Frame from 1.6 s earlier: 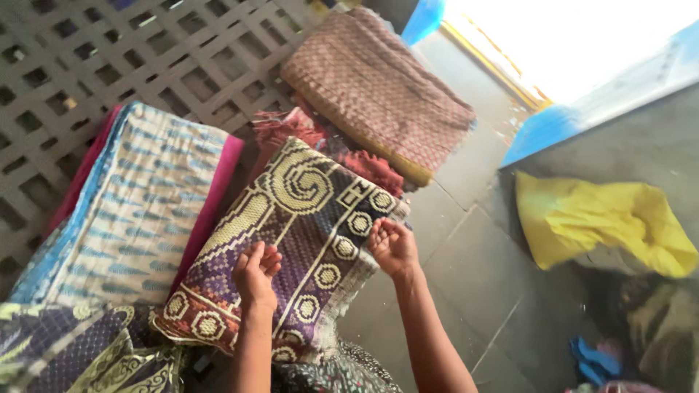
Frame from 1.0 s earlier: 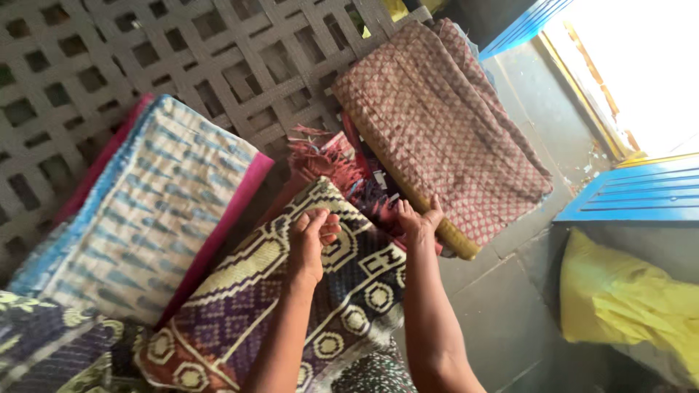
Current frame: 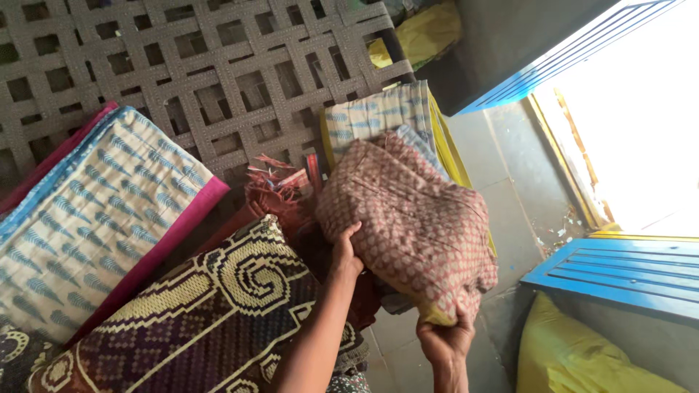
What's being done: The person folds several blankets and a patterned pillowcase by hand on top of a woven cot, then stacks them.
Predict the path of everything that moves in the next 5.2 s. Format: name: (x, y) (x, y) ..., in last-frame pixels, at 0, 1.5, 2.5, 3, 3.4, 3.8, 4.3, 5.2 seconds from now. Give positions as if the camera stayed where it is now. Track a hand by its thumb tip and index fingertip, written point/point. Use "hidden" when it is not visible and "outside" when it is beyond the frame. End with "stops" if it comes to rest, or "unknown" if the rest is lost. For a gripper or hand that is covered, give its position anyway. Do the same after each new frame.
maroon paisley blanket with cream and blue reverse: (410, 224) outside outside outside outside outside outside outside
left hand: (360, 222)/(360, 220) outside outside outside unknown
right hand: (461, 303)/(453, 289) outside outside outside outside outside outside outside

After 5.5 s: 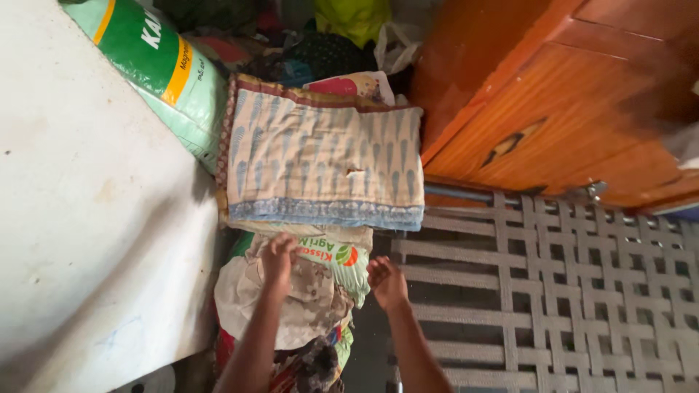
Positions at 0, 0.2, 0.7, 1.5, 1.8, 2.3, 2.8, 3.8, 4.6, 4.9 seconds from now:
left hand: (292, 242)/(288, 234) (302, 269)/(303, 264) (351, 364)/(357, 364) outside outside outside outside outside outside outside
right hand: (385, 259)/(382, 261) (405, 292)/(398, 295) outside outside outside outside outside outside outside outside

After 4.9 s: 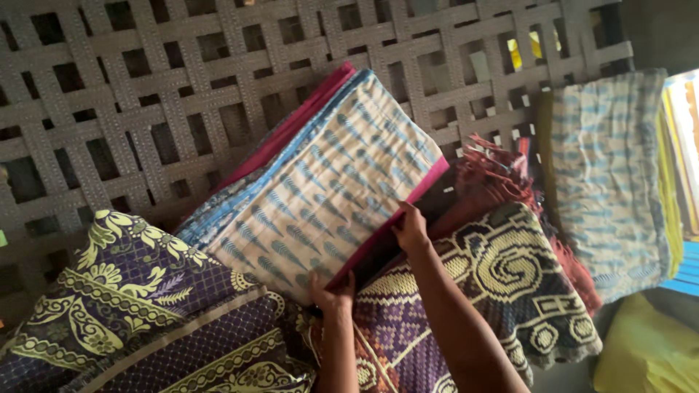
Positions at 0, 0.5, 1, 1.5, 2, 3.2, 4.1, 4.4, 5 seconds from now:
blue leaf-print blanket with pink border: (317, 191) (313, 194) (378, 321) outside outside outside outside outside outside
left hand: (311, 272)/(324, 264) (280, 272)/(289, 257) (290, 327)/(286, 292) outside outside outside outside outside outside
right hand: (402, 200)/(403, 206) (392, 191)/(389, 181) (501, 341)/(476, 291) outside outside outside outside outside outside

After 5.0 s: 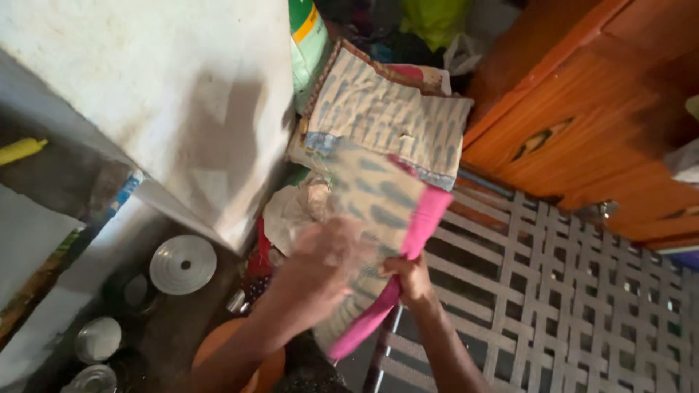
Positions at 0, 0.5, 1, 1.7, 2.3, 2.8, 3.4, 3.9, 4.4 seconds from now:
blue leaf-print blanket with pink border: (377, 240) (335, 255) (326, 192) (424, 135) (400, 99) (399, 98) (399, 88) (399, 110) (406, 98)
left hand: (358, 283)/(367, 253) (367, 233)/(372, 217) (311, 185)/(326, 176) (342, 169)/(355, 150) (340, 137)/(347, 114) (311, 137)/(314, 119) (317, 142)/(328, 102) (323, 135)/(332, 94) (362, 229)/(358, 198)
right hand: (386, 264)/(386, 252) (376, 265)/(384, 221) (407, 238)/(411, 226) (478, 194)/(480, 175) (441, 153)/(447, 136) (448, 136)/(458, 131) (414, 168)/(434, 161) (403, 190)/(413, 183) (440, 256)/(436, 256)

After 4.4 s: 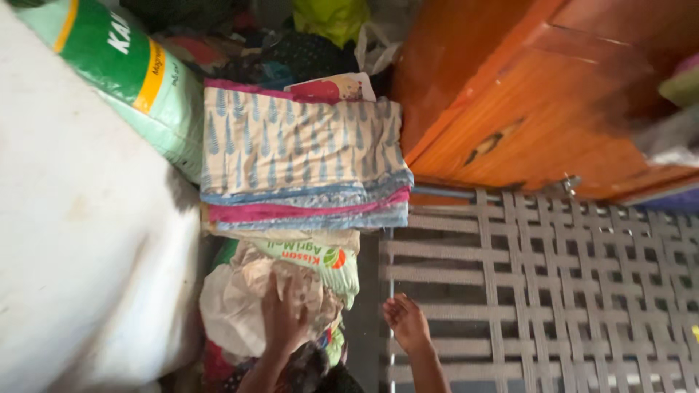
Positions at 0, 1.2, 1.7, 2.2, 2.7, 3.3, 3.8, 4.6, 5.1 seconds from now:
left hand: (305, 306)/(288, 275) outside outside outside outside outside outside outside outside
right hand: (402, 295)/(397, 296) outside outside outside outside outside outside outside outside

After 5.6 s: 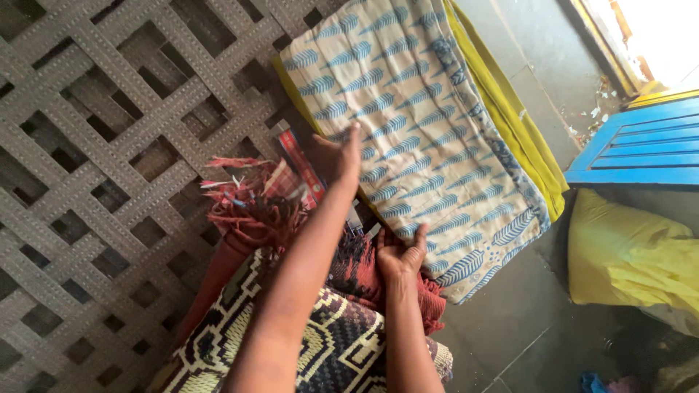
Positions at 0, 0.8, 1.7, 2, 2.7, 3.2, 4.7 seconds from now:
blue leaf-print blanket with yellow border: (421, 147) (361, 241) outside outside outside outside outside
left hand: (351, 121)/(313, 133) (293, 329)/(297, 322) outside outside outside outside outside
right hand: (427, 225)/(407, 218) (446, 294)/(430, 276) outside outside outside outside unknown

